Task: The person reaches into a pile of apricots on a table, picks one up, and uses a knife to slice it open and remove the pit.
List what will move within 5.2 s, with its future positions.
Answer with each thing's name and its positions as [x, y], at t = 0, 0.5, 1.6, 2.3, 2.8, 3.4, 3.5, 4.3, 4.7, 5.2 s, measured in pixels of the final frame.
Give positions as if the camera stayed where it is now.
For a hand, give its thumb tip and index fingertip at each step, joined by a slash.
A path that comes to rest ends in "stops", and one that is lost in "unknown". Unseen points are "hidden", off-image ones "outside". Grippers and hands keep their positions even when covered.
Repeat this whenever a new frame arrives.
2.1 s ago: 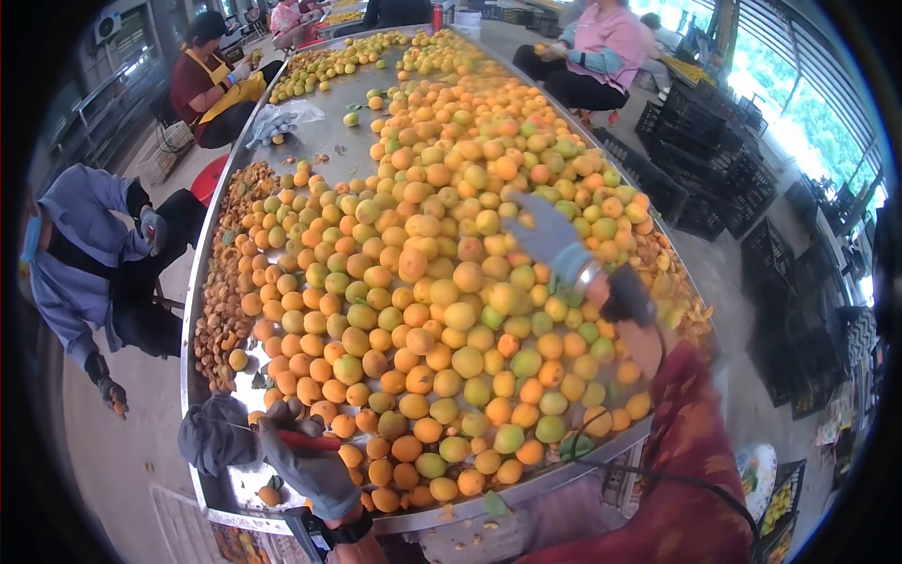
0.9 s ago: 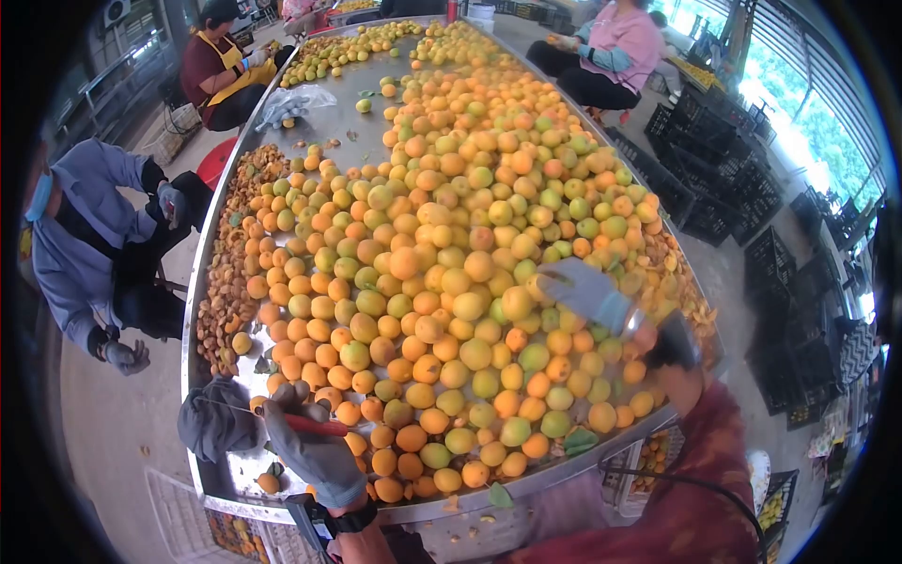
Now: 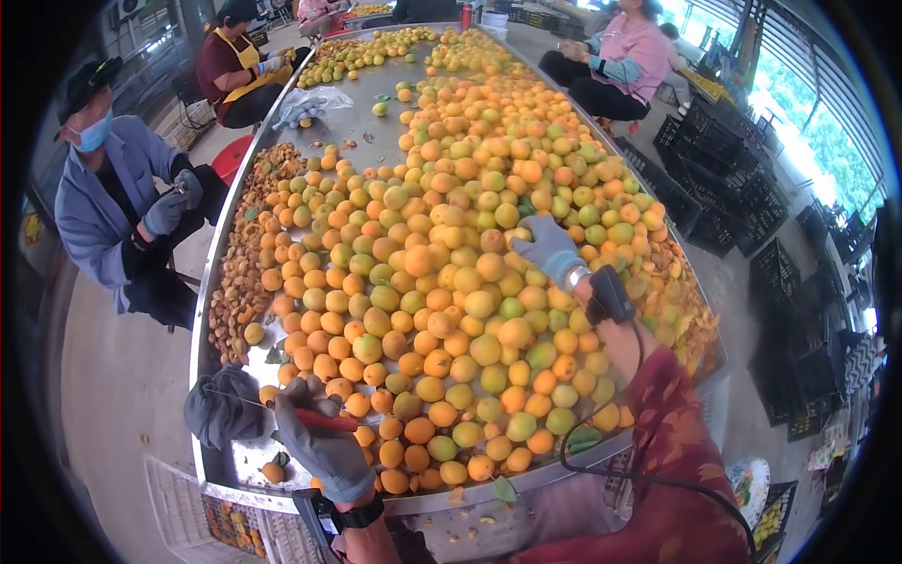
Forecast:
red-handled knife: [300, 416] [293, 415] [299, 452] [300, 482] [289, 464] [295, 440] [296, 437] [305, 428] [309, 430] [306, 454]
left hand: [275, 405]/[300, 385] [268, 404]/[294, 384] [273, 442]/[293, 418] [274, 475]/[291, 445] [260, 457]/[283, 427] [266, 427]/[285, 404] [267, 426]/[289, 404] [281, 418]/[304, 396] [284, 421]/[305, 396] [279, 447]/[302, 420]
right hand: [514, 242]/[524, 230] [484, 184]/[487, 178] [751, 404]/[758, 394] [622, 325]/[624, 298] [506, 295]/[509, 269] [586, 233]/[587, 222] [577, 224]/[578, 213] [546, 249]/[552, 230] [548, 253]/[549, 232] [563, 256]/[573, 233]

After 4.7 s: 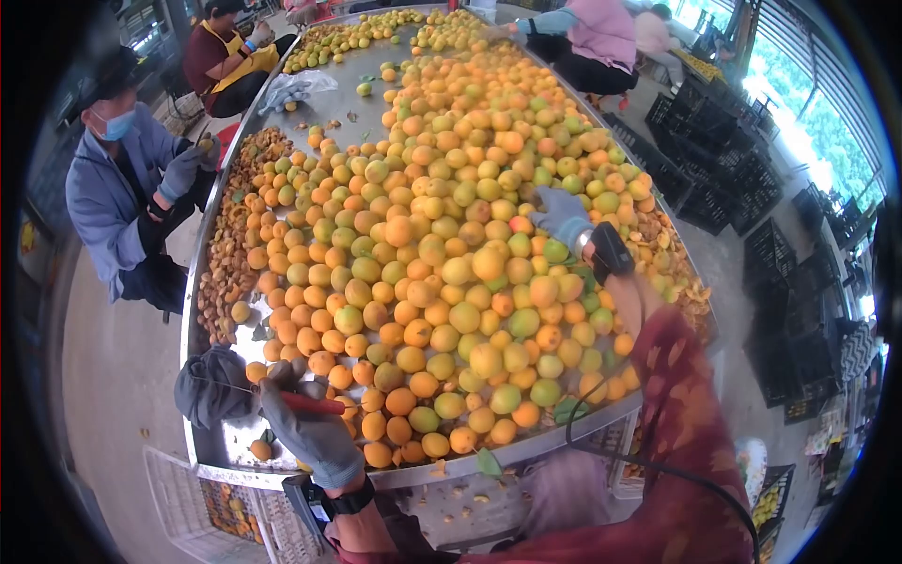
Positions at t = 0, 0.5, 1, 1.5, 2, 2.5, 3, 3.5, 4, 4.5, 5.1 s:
red-handled knife: [286, 399] [283, 423] [286, 448] [290, 447] [280, 415] [281, 394] [276, 394] [274, 387] [276, 382] [280, 379] [275, 395]
left hand: [261, 390]/[283, 365] [256, 415]/[279, 389] [260, 440]/[282, 410] [267, 441]/[286, 411] [256, 407]/[278, 382] [257, 385]/[282, 363] [253, 385]/[277, 363] [252, 379]/[277, 359] [255, 373]/[279, 352] [258, 370]/[283, 349] [251, 385]/[276, 365]
right hand: [531, 222]/[532, 201] [545, 224]/[555, 201] [740, 380]/[750, 364] [698, 314]/[705, 295] [573, 216]/[581, 188] [518, 199]/[518, 174] [533, 228]/[529, 224] [558, 192]/[558, 184] [537, 193]/[537, 190] [524, 175]/[519, 159] [523, 182]/[530, 163]

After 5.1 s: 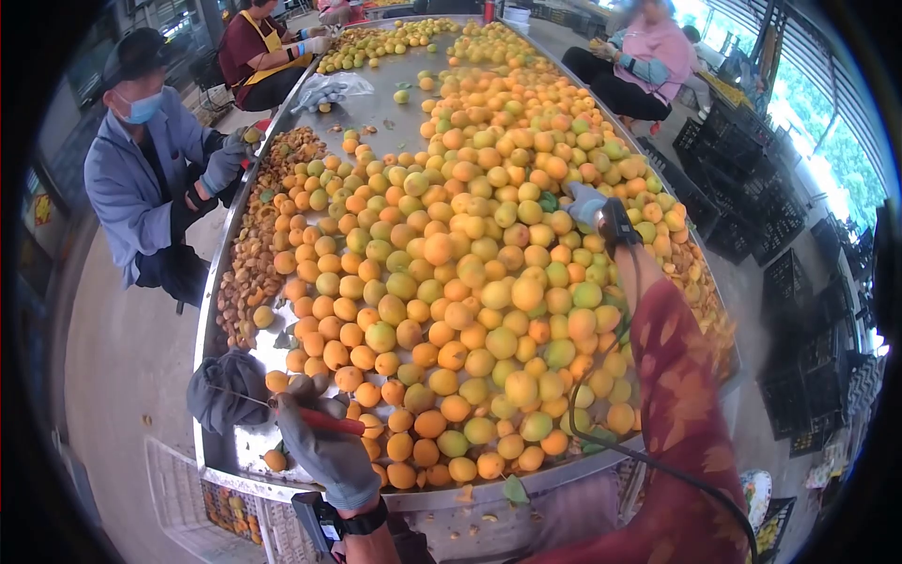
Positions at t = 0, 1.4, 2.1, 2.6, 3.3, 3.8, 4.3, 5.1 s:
red-handled knife: [304, 415] [306, 422] [307, 431] [316, 432] [321, 409] [325, 411] [326, 406] [314, 416]
left hand: [279, 403]/[306, 383] [283, 412]/[307, 387] [289, 424]/[308, 395] [292, 423]/[315, 394] [297, 396]/[322, 375] [301, 399]/[329, 377] [302, 392]/[327, 370] [288, 403]/[314, 381]
right hand: [563, 206]/[570, 187] [622, 202]/[607, 196] [755, 344]/[752, 342] [752, 382]/[762, 370] [615, 231]/[627, 211] [582, 288]/[590, 258] [639, 256]/[639, 237] [621, 234]/[626, 225]

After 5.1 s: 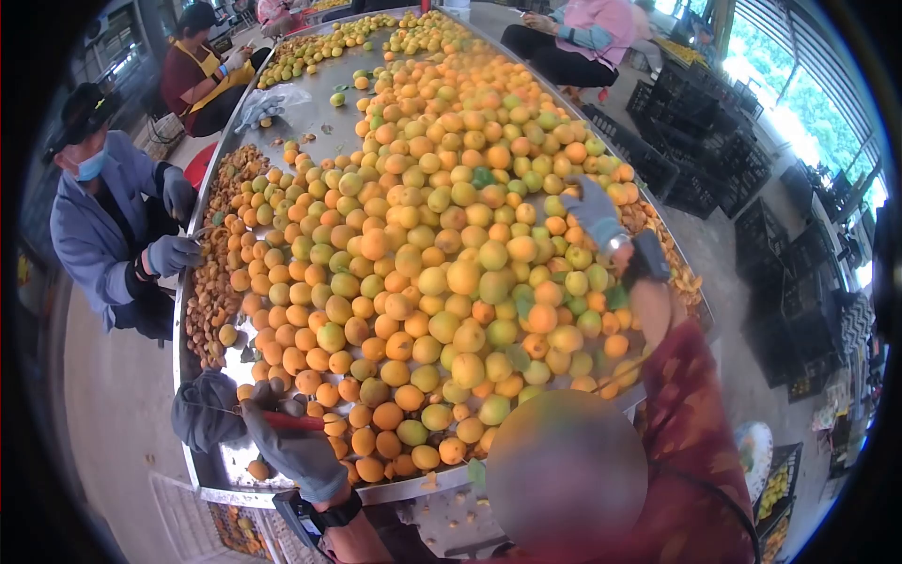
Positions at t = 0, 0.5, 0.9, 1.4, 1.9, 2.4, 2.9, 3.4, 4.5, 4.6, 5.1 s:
red-handled knife: [269, 419] [276, 417] [278, 419] [269, 413] [270, 411] [277, 415] [276, 423] [278, 417] [274, 394] [275, 393] [276, 400]
left hand: [244, 409]/[265, 386] [252, 408]/[273, 383] [255, 411]/[277, 384] [243, 403]/[264, 381] [245, 401]/[265, 380] [254, 404]/[276, 381] [252, 415]/[271, 389] [253, 407]/[275, 383] [250, 382]/[273, 366] [252, 381]/[274, 364] [253, 389]/[277, 371]
right hand: [560, 202]/[566, 193] [737, 354]/[738, 350] [687, 283]/[688, 266] [553, 241]/[546, 235] [554, 238]/[539, 222] [544, 233]/[542, 219] [588, 207]/[590, 201] [732, 334]/[736, 324] [506, 170]/[507, 167] [506, 175]/[511, 168] [514, 192]/[524, 178]

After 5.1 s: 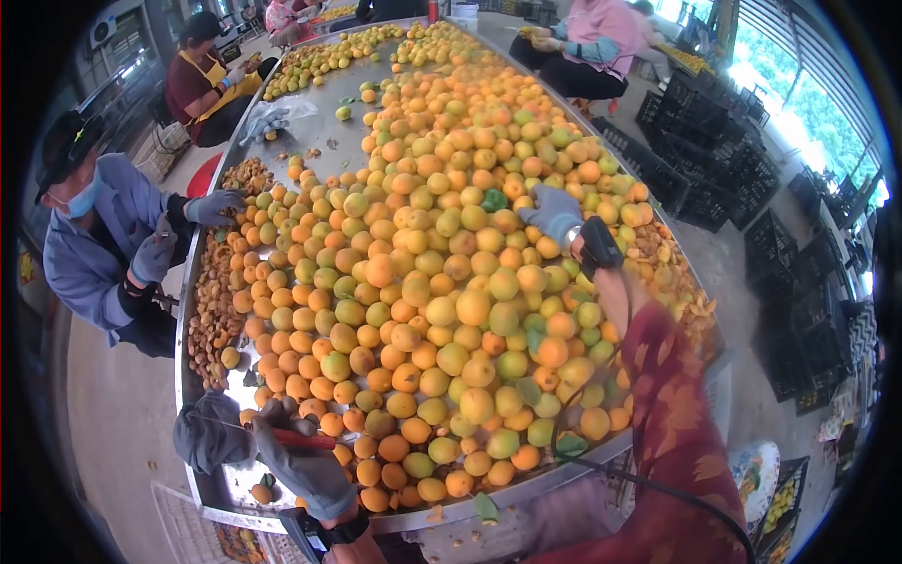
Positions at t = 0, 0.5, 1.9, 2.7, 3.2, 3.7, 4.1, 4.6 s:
red-handled knife: [279, 436] [282, 437] [290, 419] [294, 424] [282, 443] [279, 475] [301, 533] outside
handful of orange apricots: hidden hidden hidden hidden hidden [658, 265] [763, 428] [766, 496]
left hand: [255, 424]/[279, 406] [255, 428]/[280, 405] [268, 408]/[291, 388] [268, 411]/[292, 391] [252, 431]/[277, 413] [253, 464]/[271, 443] [272, 527]/[287, 506] outside
right hand: [526, 215]/[537, 199] [558, 219]/[561, 200] [558, 185]/[564, 182] [545, 189]/[553, 174] [550, 183]/[560, 171] [668, 231]/[651, 221] [778, 414]/[766, 413] [756, 480]/[766, 463]

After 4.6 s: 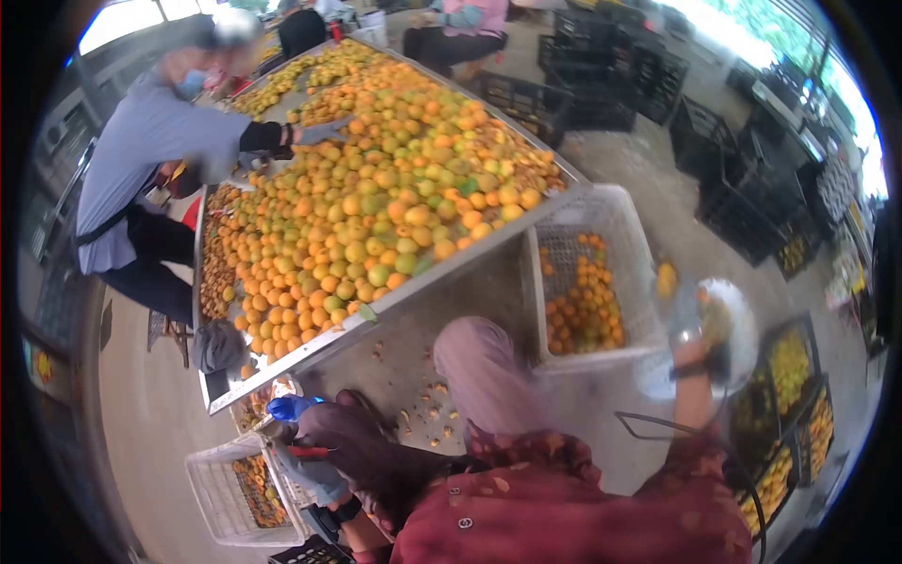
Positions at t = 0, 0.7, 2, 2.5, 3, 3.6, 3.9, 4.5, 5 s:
red-handled knife: [293, 451] [310, 454] [361, 385] [416, 166] [440, 170] [377, 203] [352, 222] [337, 233] [335, 237]
large yellow-orange apricot: hidden hidden hidden hidden [343, 197] [308, 213] [300, 232] [291, 239] [293, 244]
left hand: [282, 439]/[290, 426] [293, 443]/[303, 431] [352, 374]/[359, 353] [324, 286]/[319, 271] [359, 213]/[355, 190] [311, 222]/[302, 200] [301, 242]/[291, 217] [287, 249]/[286, 223] [277, 251]/[294, 228]
right hand: [657, 280]/[662, 261] [645, 320]/[647, 316] [384, 399]/[369, 356] [401, 192]/[398, 182] [428, 186]/[419, 183] [378, 212]/[374, 211] [350, 236]/[351, 237] [338, 245]/[333, 251] [340, 245]/[331, 249]

